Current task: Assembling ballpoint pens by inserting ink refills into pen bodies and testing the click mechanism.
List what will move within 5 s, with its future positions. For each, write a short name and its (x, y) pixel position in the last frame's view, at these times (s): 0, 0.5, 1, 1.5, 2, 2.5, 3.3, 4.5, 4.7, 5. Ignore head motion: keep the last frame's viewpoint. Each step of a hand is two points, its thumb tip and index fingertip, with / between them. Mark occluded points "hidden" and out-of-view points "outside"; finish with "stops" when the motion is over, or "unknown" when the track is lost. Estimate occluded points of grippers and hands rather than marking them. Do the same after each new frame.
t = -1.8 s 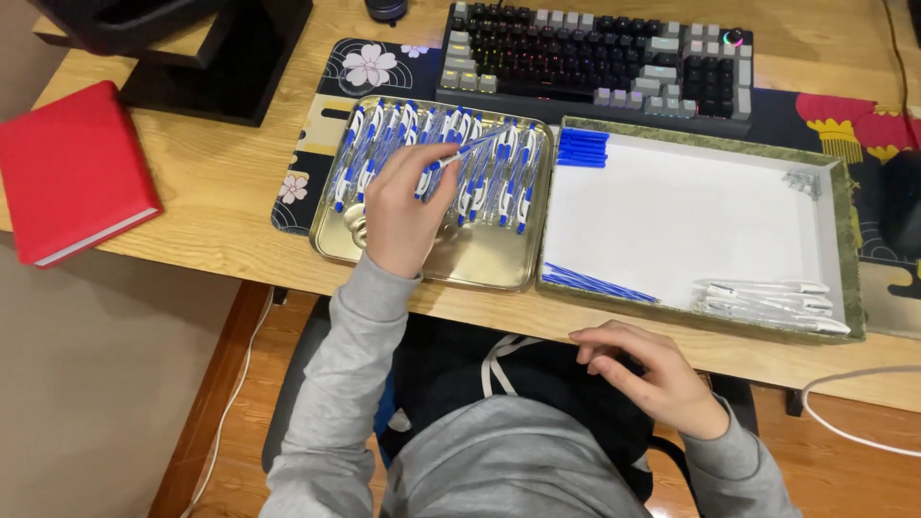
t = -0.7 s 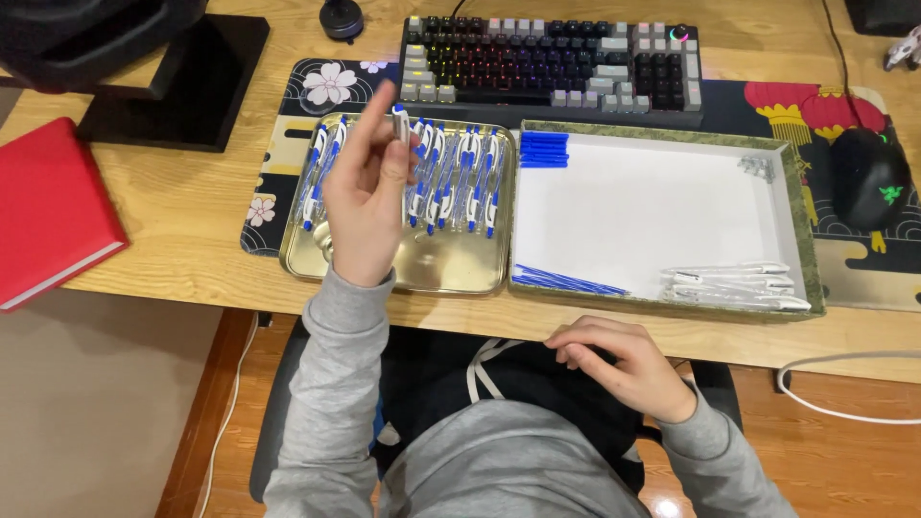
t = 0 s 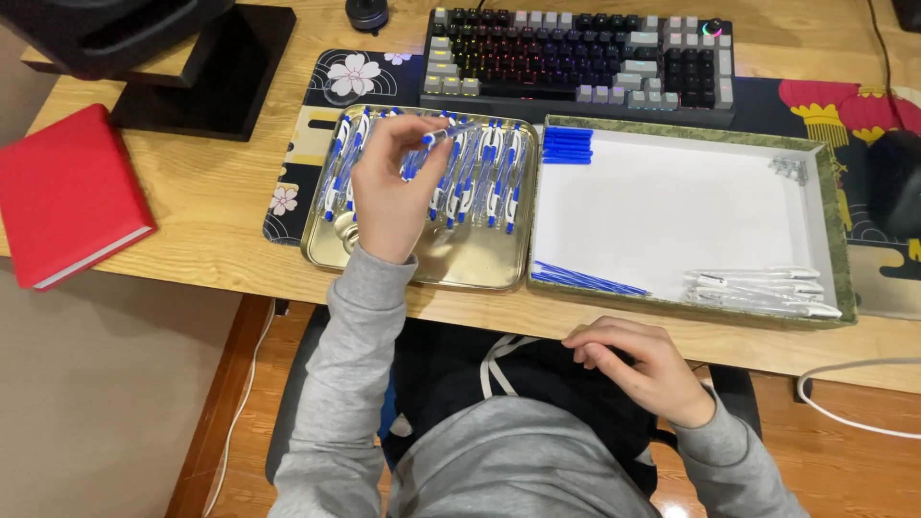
assembled blue and white click pen: (452, 131) (453, 173) hidden hidden hidden hidden hidden hidden hidden hidden
clear pen barrel with white clip: hidden hidden hidden hidden (752, 283) (746, 249) (552, 324) (583, 358) (581, 354) (574, 348)
small metal spring: hidden hidden hidden hidden hidden hidden hidden hidden (755, 184) (723, 187)
left hand: (447, 141)/(436, 129) (447, 188)/(455, 177) (448, 200)/(463, 186) (453, 223)/(461, 192) (452, 230)/(459, 192) (504, 247)/(511, 206) (556, 344)/(552, 327) (576, 380)/(581, 368) (576, 381)/(592, 358) (574, 369)/(570, 345)
right hand: (587, 348)/(566, 345) (587, 347)/(567, 346) (588, 342)/(565, 346) (666, 308)/(638, 298) (722, 288)/(713, 272) (721, 256)/(713, 237) (796, 178)/(796, 192) (771, 163)/(789, 169) (776, 176)/(783, 174) (726, 199)/(716, 189)

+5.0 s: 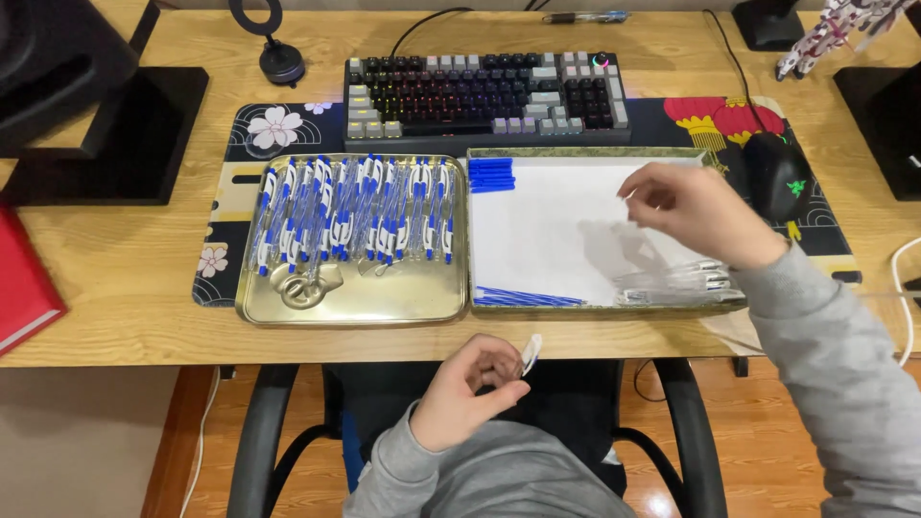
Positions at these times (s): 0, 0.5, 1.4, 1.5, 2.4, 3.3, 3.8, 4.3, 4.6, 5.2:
clear pen barrel with white clip: (521, 366) (515, 358) (520, 363) (521, 365) (507, 347) (508, 370) (499, 369) (494, 371) (488, 370) (486, 371)
small metal spring: (627, 199) (545, 332) hidden hidden hidden hidden hidden hidden hidden hidden
blue ink refill: hidden hidden hidden hidden (530, 297) (542, 299) (543, 308) (531, 324) (546, 306) (542, 309)
left hand: (524, 386)/(517, 364) (518, 369)/(524, 344) (521, 369)/(533, 345) (522, 371)/(533, 349) (505, 361)/(512, 332) (515, 370)/(519, 352) (515, 372)/(511, 355) (514, 370)/(507, 355) (508, 368)/(501, 350) (506, 368)/(499, 350)
right hand: (631, 209)/(622, 201) (560, 343)/(546, 339) (566, 357)/(545, 338) (565, 366)/(545, 334) (536, 288)/(538, 299) (553, 293)/(556, 248) (552, 304)/(567, 263) (538, 329)/(536, 268) (552, 312)/(561, 248) (546, 314)/(546, 258)

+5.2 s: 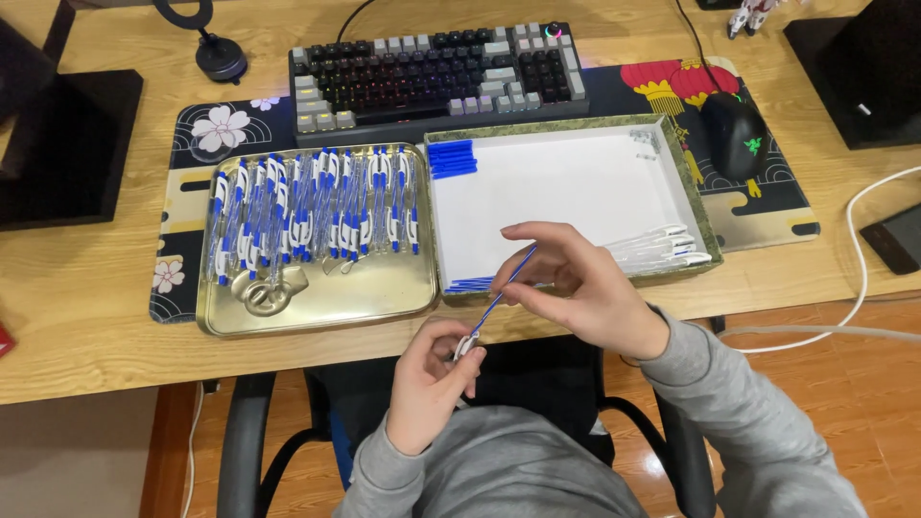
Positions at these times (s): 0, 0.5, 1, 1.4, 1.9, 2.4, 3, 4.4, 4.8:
blue ink refill: (505, 289) (501, 291) (497, 296) (472, 326) hidden hidden hidden hidden hidden
blue click plunger: hidden hidden hidden hidden hidden hidden (451, 176) (480, 265) (495, 336)
left hand: (480, 352)/(472, 335) (478, 349)/(468, 333) (478, 350)/(468, 333) (475, 350)/(469, 328) (474, 345)/(469, 326) (485, 350)/(478, 334) (485, 356)/(479, 340) (459, 342)/(475, 331) (478, 352)/(477, 341)
right hand: (510, 294)/(505, 237) (508, 294)/(505, 242) (508, 295)/(500, 255) (520, 296)/(493, 239) (707, 133)/(723, 106) (576, 135)/(572, 117) (466, 227)/(456, 183) (481, 276)/(462, 264) (490, 352)/(475, 343)

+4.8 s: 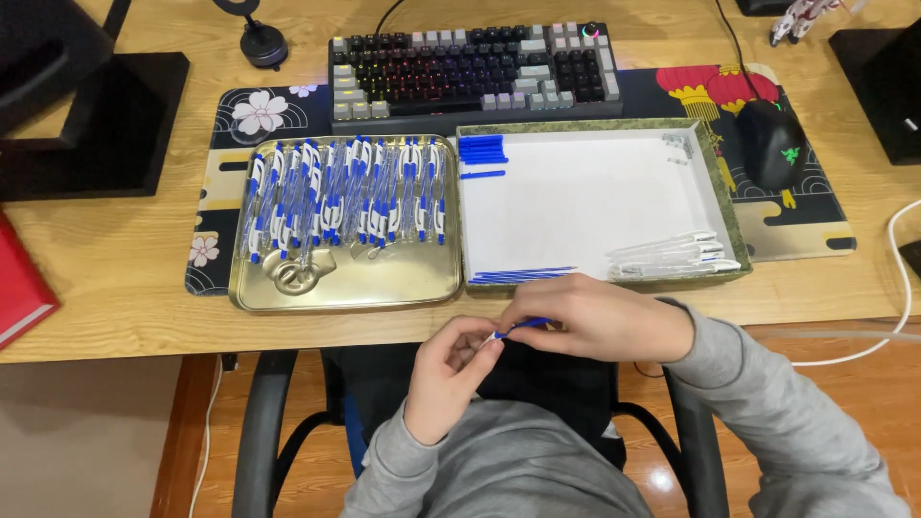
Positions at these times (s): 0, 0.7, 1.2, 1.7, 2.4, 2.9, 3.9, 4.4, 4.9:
clear pen barrel with white clip: (482, 347) (481, 348) (485, 346) (487, 317) (477, 321) (482, 327) (484, 326) (480, 334) (457, 320)
blue click plunger: (518, 327) (496, 323) (492, 314) (433, 269) (417, 282) (423, 287) (426, 285) (421, 293) (397, 282)
left hand: (498, 343)/(497, 332) (492, 339)/(490, 332) (493, 323)/(502, 310) (430, 257)/(444, 309) (404, 267)/(439, 316) (414, 275)/(445, 323) (423, 275)/(447, 318) (413, 281)/(441, 321) (384, 271)/(417, 307)
right hand: (512, 342)/(497, 333) (508, 316)/(500, 316) (526, 306)/(495, 280) (768, 119)/(789, 101) (748, 144)/(772, 108) stops

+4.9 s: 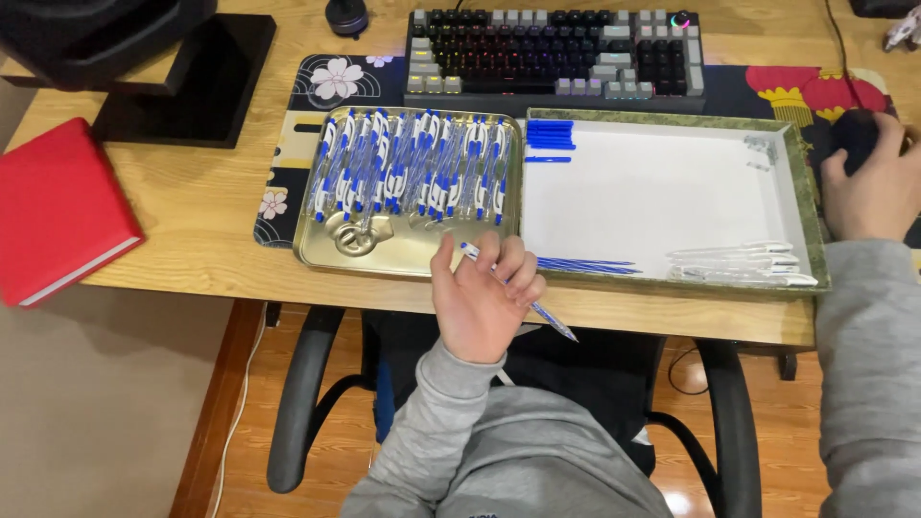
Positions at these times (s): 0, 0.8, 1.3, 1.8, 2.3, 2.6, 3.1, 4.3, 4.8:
clear pen barrel with white clip: (520, 292) (448, 135) (456, 147) hidden hidden hidden hidden hidden hidden
clear pen barrel with white clip: hidden hidden hidden hidden (736, 240) (736, 240) (726, 239) (584, 309) (566, 310)
left hand: (454, 235)/(481, 274) (440, 152)/(457, 123) (445, 169)/(464, 148) (622, 245)/(612, 218) (662, 281)/(615, 272) (699, 241)/(669, 251) (684, 234)/(679, 253) (576, 335)/(590, 337) (566, 333)/(577, 315)
right hand: (843, 153)/(876, 114) (843, 150)/(875, 116) (841, 150)/(874, 114) (844, 148)/(879, 113) (845, 149)/(882, 111) (842, 149)/(877, 111) (842, 149)/(875, 113) (845, 133)/(893, 107) (739, 161)/(750, 164)

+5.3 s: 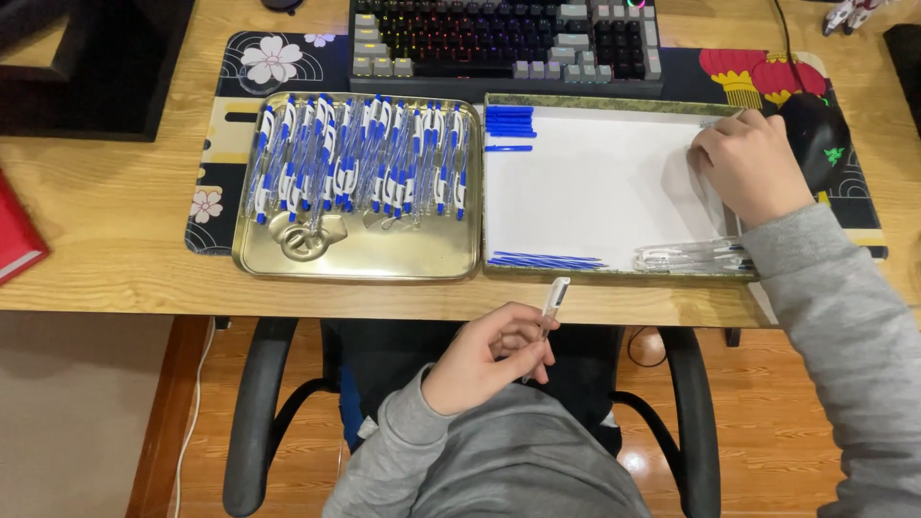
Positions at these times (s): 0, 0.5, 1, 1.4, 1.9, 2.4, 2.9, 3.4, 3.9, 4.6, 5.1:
clear pen barrel with white clip: (543, 325) (543, 333) (545, 344) (547, 343) (541, 338) (536, 333) (537, 336) (531, 329) (520, 334) (518, 331) (507, 329)
small metal spring: hidden (681, 166) (574, 315) (580, 308) hidden hidden hidden hidden hidden hidden hidden
blue ink refill: hidden hidden hidden hidden hidden (548, 265) (540, 251) (554, 214) (567, 253) (558, 286) (517, 318)
left hand: (544, 349)/(550, 329) (547, 348)/(559, 314) (546, 355)/(562, 307) (547, 354)/(566, 305) (546, 349)/(554, 295) (541, 345)/(551, 300) (541, 346)/(554, 310) (533, 337)/(549, 290) (532, 332)/(537, 317) (522, 326)/(531, 323) (516, 328)/(520, 308)
right hand: (702, 148)/(710, 157) (691, 173)/(684, 162) (578, 314)/(571, 312) (586, 309)/(578, 304) (574, 312)/(568, 298) (528, 261)/(534, 262) (538, 251)/(539, 254) (553, 216)/(517, 203) (534, 265)/(524, 257) (575, 265)/(578, 250) (615, 225)/(598, 163)

